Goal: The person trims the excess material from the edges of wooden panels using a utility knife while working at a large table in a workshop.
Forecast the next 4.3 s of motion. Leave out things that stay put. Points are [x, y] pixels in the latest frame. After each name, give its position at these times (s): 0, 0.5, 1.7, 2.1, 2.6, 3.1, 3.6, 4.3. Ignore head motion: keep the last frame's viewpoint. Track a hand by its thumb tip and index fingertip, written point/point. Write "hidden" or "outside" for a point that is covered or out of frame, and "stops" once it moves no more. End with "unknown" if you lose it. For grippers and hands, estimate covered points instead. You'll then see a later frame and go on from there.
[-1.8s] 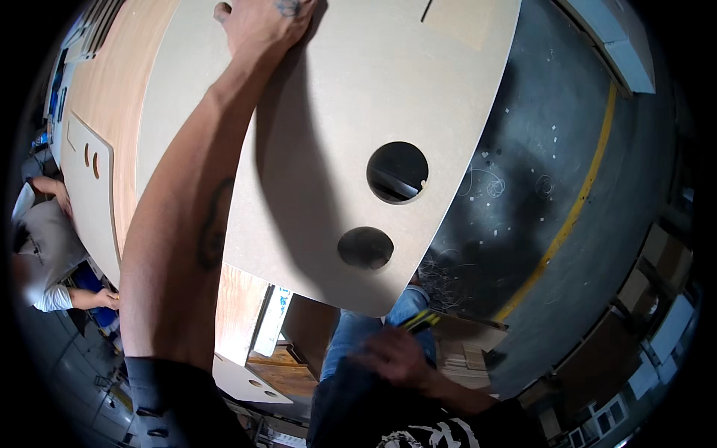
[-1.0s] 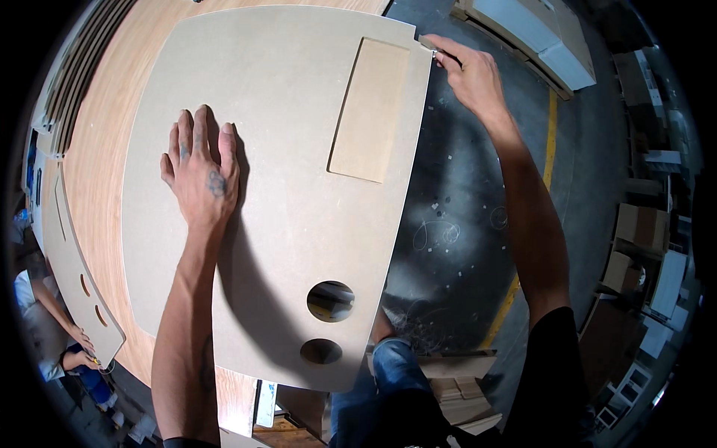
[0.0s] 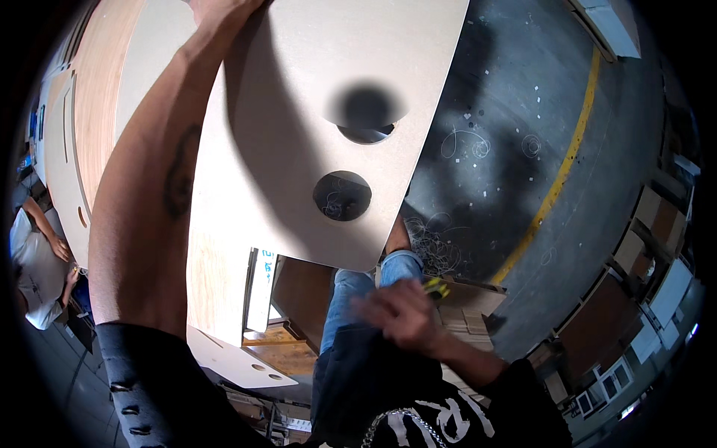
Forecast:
beige wooden panel with two round holes: [297, 62] [297, 62] [297, 62] [297, 62] [297, 62] [253, 32] [257, 17] [257, 17]
yellow and black utility knife: [423, 292] [402, 280] hidden [393, 323] [459, 138] outside outside outside
left hand: outside outside outside outside [163, 28]/[144, 25] [175, 25]/[150, 24] [172, 24]/[151, 22] unknown
right hand: [380, 304]/[365, 291] [356, 307]/[339, 302] [390, 309]/[380, 293] [403, 297]/[398, 295] [459, 124]/[466, 99] outside outside outside

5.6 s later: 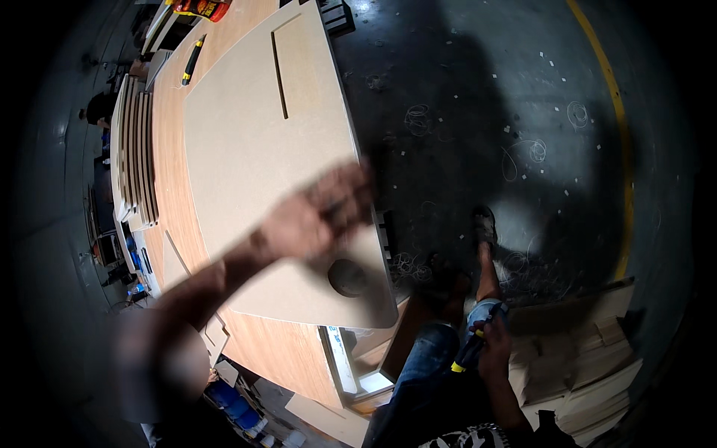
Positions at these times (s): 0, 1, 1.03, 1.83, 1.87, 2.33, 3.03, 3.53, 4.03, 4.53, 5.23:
beige wooden panel with two round holes: [269, 174] [301, 197] [306, 197] [300, 210] [302, 207] [304, 197] stops
yellow and black utility knife: [470, 347] [465, 166] [470, 146] [356, 33] [357, 34] [386, 35] [404, 4] [409, 32] [393, 25] [377, 36] [385, 39]
left hand: [355, 208]/[378, 183] [296, 317]/[282, 320] [308, 326]/[300, 328] [262, 161]/[241, 154] [265, 158]/[243, 150] [264, 158]/[244, 152] [265, 156]/[245, 150] [270, 155]/[249, 145] [269, 157]/[249, 148] [263, 160]/[242, 153] [262, 159]/[242, 152]
right hand: [487, 326]/[487, 313] [440, 142]/[436, 140] [436, 124]/[432, 123] [357, 35]/[341, 37] [355, 39]/[338, 41] [380, 41]/[365, 39] [393, 31]/[368, 42] [412, 37]/[386, 30] [382, 32]/[367, 28] [371, 38]/[356, 38] [390, 46]/[369, 36]

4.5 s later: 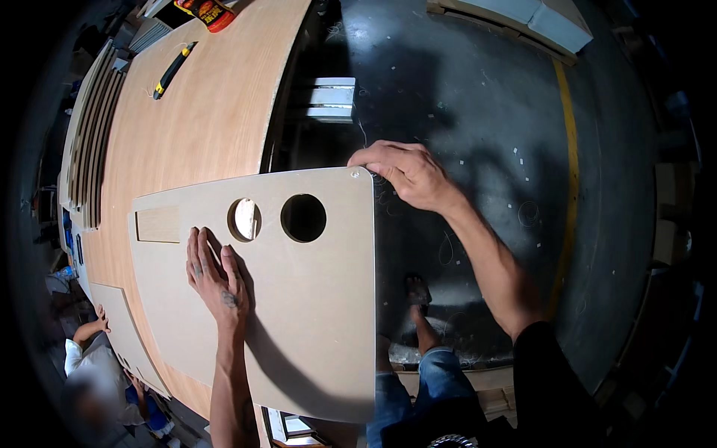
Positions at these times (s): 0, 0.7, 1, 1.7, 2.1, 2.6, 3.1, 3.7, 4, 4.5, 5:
yellow and black utility knife: [381, 166] [388, 176] [387, 173] hidden hidden hidden [394, 425] [433, 178] [427, 212] [411, 413] [442, 185]
left hand: [225, 250]/[203, 231] [225, 250]/[203, 230] [224, 249]/[203, 230] [227, 226]/[206, 206] [224, 218]/[202, 199] [221, 209]/[200, 187] [225, 220]/[207, 202] [229, 228]/[205, 210] [228, 223]/[204, 205] [232, 218]/[210, 200] [231, 226]/[206, 208]
right hand: [374, 165]/[359, 160] [389, 181]/[374, 169] [390, 180]/[377, 165] [396, 276]/[384, 265] [387, 390]/[376, 387] [393, 322]/[377, 319] [374, 426]/[369, 425] [375, 150]/[361, 135] [391, 198]/[374, 185] [381, 441]/[369, 440] [394, 163]/[366, 150]

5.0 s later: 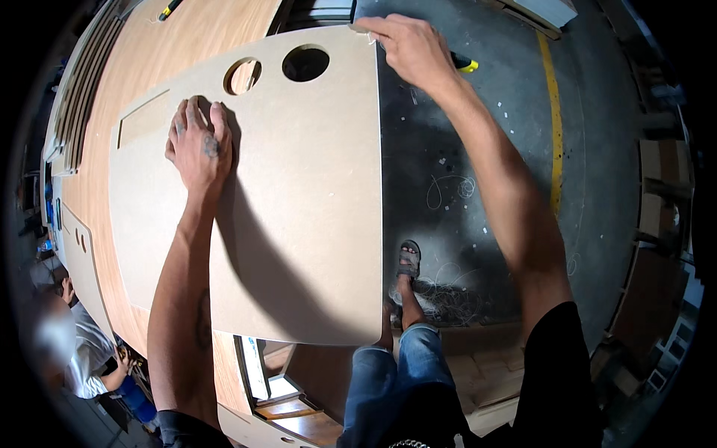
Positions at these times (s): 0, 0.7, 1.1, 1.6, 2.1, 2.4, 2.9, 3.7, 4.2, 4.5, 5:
beige wooden panel with two round holes: [241, 181] [241, 181] [241, 181] [241, 181] [241, 181] [241, 181] [241, 181] [241, 181] [221, 185] [229, 193] [223, 195]
yellow and black utility knife: [431, 52] [432, 296] [468, 385] [482, 335] [536, 236] [569, 184] [545, 210] [443, 239] [425, 250] [452, 229] [334, 34]
left hand: [220, 107]/[196, 97] [226, 102]/[203, 92] [311, 216]/[295, 174] [345, 184]/[326, 140] [334, 86]/[319, 52] [358, 98]/[354, 55] [357, 101]/[341, 60] [278, 364]/[257, 348] [164, 238]/[138, 245] [180, 276]/[150, 286] [290, 343]/[261, 351]
right hand: [388, 31]/[362, 23] [393, 316]/[374, 310] [479, 360]/[483, 340] [466, 354]/[460, 334] [524, 234]/[512, 241] [557, 182]/[548, 185] [539, 176]/[525, 181] [419, 223]/[411, 209] [404, 233]/[398, 209] [425, 213]/[418, 197] [306, 38]/[308, 34]

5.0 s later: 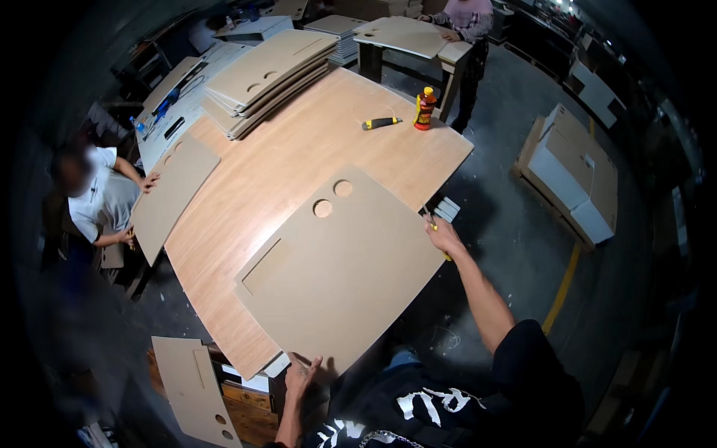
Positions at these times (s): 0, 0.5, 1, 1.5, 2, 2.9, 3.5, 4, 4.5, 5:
yellow and black utility knife: [438, 233] [389, 323] [431, 306] [456, 231] [463, 225] [454, 234] [449, 245] [445, 247] [420, 293] [369, 373]
left hand: [316, 358]/[286, 353] [338, 266]/[329, 242] [353, 249]/[336, 226] [350, 248]/[336, 225] [346, 248]/[335, 225] [348, 246]/[335, 223] [351, 244]/[338, 222] [351, 243]/[336, 221] [356, 241]/[339, 217] [358, 238]/[344, 213]
right hand: [426, 228]/[427, 222] [396, 306]/[395, 308] [439, 278]/[431, 281] [452, 218]/[453, 205] [450, 222]/[442, 213] [449, 230]/[450, 221] [445, 242]/[448, 233] [441, 244]/[446, 235] [417, 289]/[417, 280] [354, 375]/[352, 365]

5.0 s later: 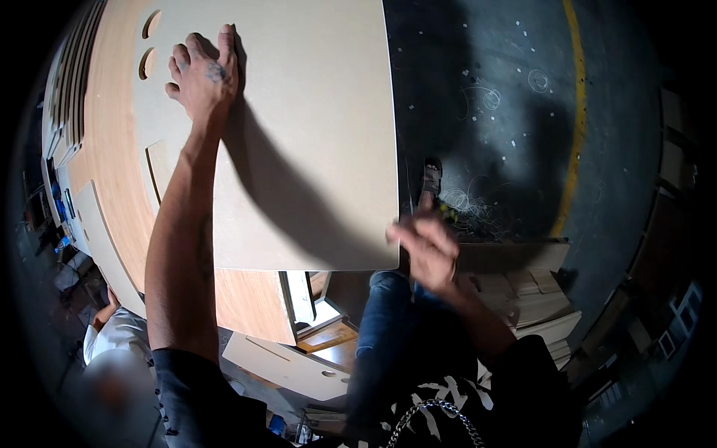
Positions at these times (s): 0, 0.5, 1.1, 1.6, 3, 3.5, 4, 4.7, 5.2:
yellow and black utility knife: [431, 218] outside outside [453, 51] outside [417, 45] [488, 110] [550, 199] outside
left hand: [233, 35]/[193, 38] [229, 43]/[188, 47] [235, 44]/[193, 47] [231, 39]/[191, 44] [219, 62]/[185, 60] [224, 55]/[187, 56] [255, 69]/[222, 55] [379, 90]/[375, 40] outside
right hand: [409, 236]/[391, 227] outside outside [413, 48]/[377, 34] outside [394, 54]/[376, 34] [428, 311]/[415, 305] [558, 188]/[543, 191] outside

